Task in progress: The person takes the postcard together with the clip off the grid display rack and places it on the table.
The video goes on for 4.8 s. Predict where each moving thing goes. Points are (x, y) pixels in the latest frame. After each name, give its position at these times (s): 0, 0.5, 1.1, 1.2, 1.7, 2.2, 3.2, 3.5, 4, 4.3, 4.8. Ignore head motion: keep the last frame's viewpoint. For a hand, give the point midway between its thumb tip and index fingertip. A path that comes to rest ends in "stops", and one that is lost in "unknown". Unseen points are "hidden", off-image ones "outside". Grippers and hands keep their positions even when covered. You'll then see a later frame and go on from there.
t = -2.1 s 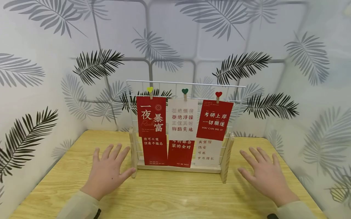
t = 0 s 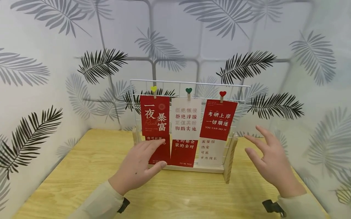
left hand: (168, 148) (174, 146) (179, 144) (180, 143) (183, 137) (188, 133) (196, 128) (199, 128) (202, 126) (203, 125) (205, 123)
right hand: (240, 140) (241, 139) (241, 135) (241, 134) (239, 130) (238, 124) (232, 109) (230, 107) (227, 102) (225, 98) (222, 96)

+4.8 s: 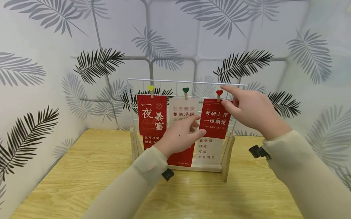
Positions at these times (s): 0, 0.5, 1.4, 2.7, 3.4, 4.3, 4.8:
right hand: (219, 95) (216, 94) (217, 93) (218, 94) (219, 97) (222, 97) (225, 98)

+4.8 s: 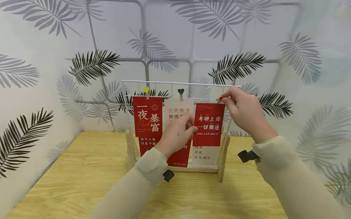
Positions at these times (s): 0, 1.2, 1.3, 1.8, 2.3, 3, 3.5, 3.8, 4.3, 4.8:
red postcard reading YOU CAN DO IT: (208, 125) (205, 135) (205, 136) (205, 143) (206, 149) (206, 156) (207, 162) (208, 164) (208, 170) (207, 173)
red heart clip: (220, 99) (224, 111) (224, 112) (226, 120) (232, 126) (238, 136) (238, 140) (239, 141) (241, 142) (239, 146)
left hand: (196, 126) (192, 135) (193, 136) (192, 143) (192, 148) (192, 154) (194, 159) (195, 161) (196, 166) (195, 168)
right hand: (220, 99) (222, 111) (223, 113) (225, 119) (230, 125) (234, 134) (234, 138) (236, 138) (237, 139) (235, 142)

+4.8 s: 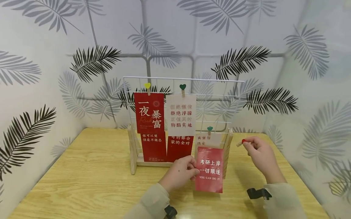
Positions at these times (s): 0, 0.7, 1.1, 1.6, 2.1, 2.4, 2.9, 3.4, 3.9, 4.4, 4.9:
red postcard reading YOU CAN DO IT: (210, 170) (208, 173) (209, 177) (209, 181) (209, 184) (209, 184) (209, 186) (209, 188) stops
red heart clip: (242, 142) (237, 149) (236, 152) (235, 157) (233, 160) (232, 160) (231, 162) stops
left hand: (197, 165) (197, 168) (197, 171) (197, 175) (197, 177) (197, 177) (197, 178) (196, 179) (197, 180) (196, 179) (198, 176)
right hand: (238, 139) (234, 145) (232, 149) (230, 153) (229, 156) (228, 157) (228, 157) (227, 157) (229, 157) (229, 157) (230, 152)

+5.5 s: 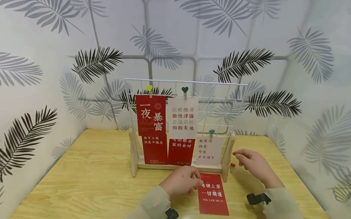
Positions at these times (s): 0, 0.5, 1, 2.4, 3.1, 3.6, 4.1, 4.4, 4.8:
left hand: (200, 177) (201, 173) (200, 173) (196, 164) (196, 161) (192, 154) (186, 145) (182, 142) (176, 138)
right hand: (230, 150) (232, 146) (235, 143) (232, 139) (223, 142) (215, 143) (213, 136) (210, 132) (206, 125)

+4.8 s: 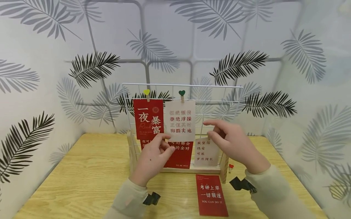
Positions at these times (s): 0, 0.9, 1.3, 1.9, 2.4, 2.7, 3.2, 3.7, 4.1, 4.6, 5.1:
left hand: (174, 140) (171, 135) (171, 134) (169, 130) (171, 129) (172, 129) (172, 129) (170, 128) stops
right hand: (204, 127) (198, 116) (197, 113) (192, 106) (187, 98) (185, 95) stops

